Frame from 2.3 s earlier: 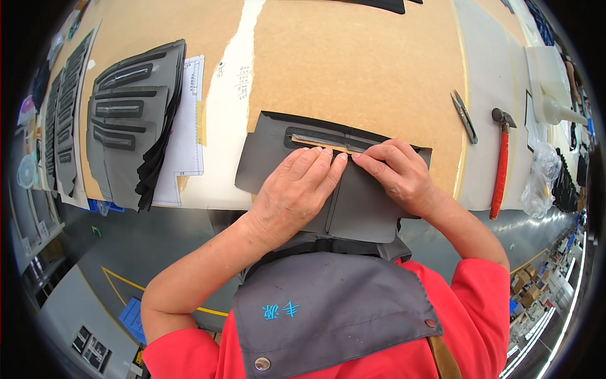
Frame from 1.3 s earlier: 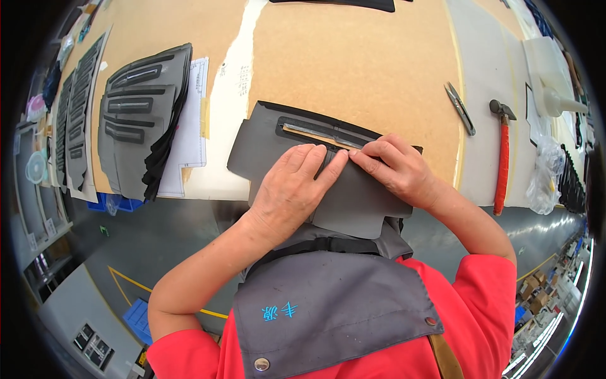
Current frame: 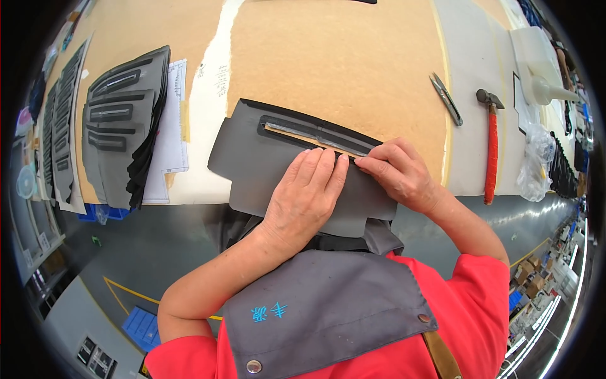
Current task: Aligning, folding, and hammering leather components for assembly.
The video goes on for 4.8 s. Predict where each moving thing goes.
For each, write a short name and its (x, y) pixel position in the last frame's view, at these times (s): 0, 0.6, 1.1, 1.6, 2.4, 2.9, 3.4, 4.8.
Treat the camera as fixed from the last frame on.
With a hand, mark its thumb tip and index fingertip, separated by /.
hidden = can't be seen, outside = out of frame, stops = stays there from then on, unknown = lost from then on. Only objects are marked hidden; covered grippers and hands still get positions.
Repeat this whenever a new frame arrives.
gray leather panel with zipper slot: (306, 171) (306, 169) (305, 173) (305, 173) (308, 173) (300, 168) (286, 120) (324, 97)
left hand: (327, 183)/(345, 156) (336, 189)/(355, 162) (337, 190)/(355, 164) (334, 191)/(352, 166) (294, 175)/(321, 149) (292, 172)/(314, 151) (273, 100)/(290, 85) (254, 142)/(256, 129)
right hand: (371, 169)/(362, 160) (379, 173)/(371, 160) (388, 182)/(372, 168) (382, 177)/(370, 168) (340, 170)/(332, 155) (355, 155)/(349, 140) (354, 135)/(358, 128) (289, 134)/(294, 126)

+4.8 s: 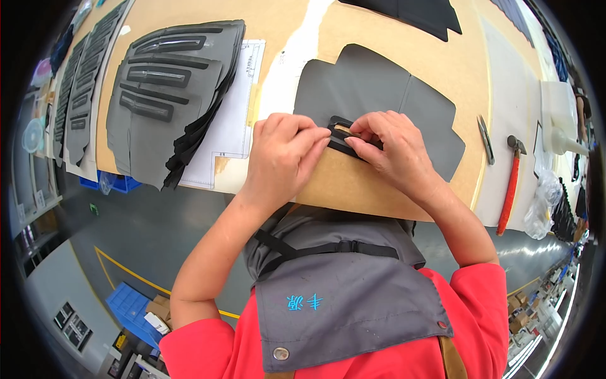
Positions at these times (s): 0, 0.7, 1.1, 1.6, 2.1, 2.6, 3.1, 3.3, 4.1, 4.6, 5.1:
left hand: (319, 144)/(326, 132) (322, 127)/(314, 118) (320, 129)/(308, 120) (325, 134)/(308, 122) (312, 138)/(301, 124) (318, 135)/(303, 124) (313, 137)/(298, 125) (314, 134)/(298, 120) (306, 127)/(314, 117) (302, 145)/(327, 124) (311, 155)/(331, 134)
right hand: (353, 143)/(361, 137) (347, 139)/(345, 133) (354, 146)/(343, 135) (349, 148)/(345, 137) (347, 150)/(344, 138) (348, 149)/(345, 139) (347, 151)/(345, 139) (348, 151)/(346, 140) (345, 143)/(342, 135) (354, 145)/(352, 137) (364, 153)/(349, 138)

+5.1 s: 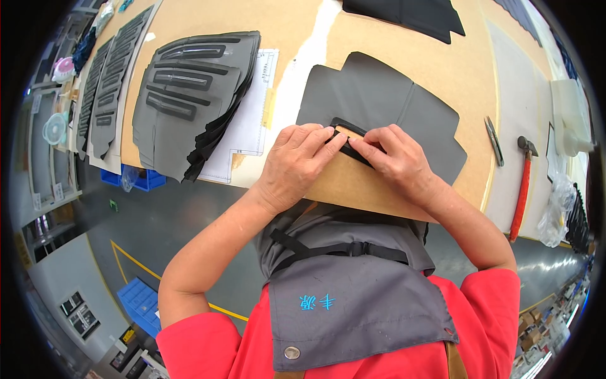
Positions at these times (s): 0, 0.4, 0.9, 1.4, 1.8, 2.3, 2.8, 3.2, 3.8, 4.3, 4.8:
gray leather panel with zipper slot: (393, 125) (396, 127) (392, 129) (394, 130) (396, 133) (399, 134) stops
left hand: (322, 156)/(340, 135) (330, 160)/(346, 138) (330, 164)/(352, 142) (340, 173)/(361, 150) (342, 176)/(365, 155) (345, 177)/(367, 156) (344, 180)/(369, 161) (341, 182)/(370, 166) (343, 185)/(370, 170) stops
right hand: (372, 155)/(357, 140) (374, 160)/(364, 149) (381, 158)/(377, 149) (388, 167)/(378, 154) (384, 171)/(381, 162) (389, 172)/(390, 166) (397, 183)/(386, 168) (395, 187)/(386, 170) (393, 190)/(386, 170) stops

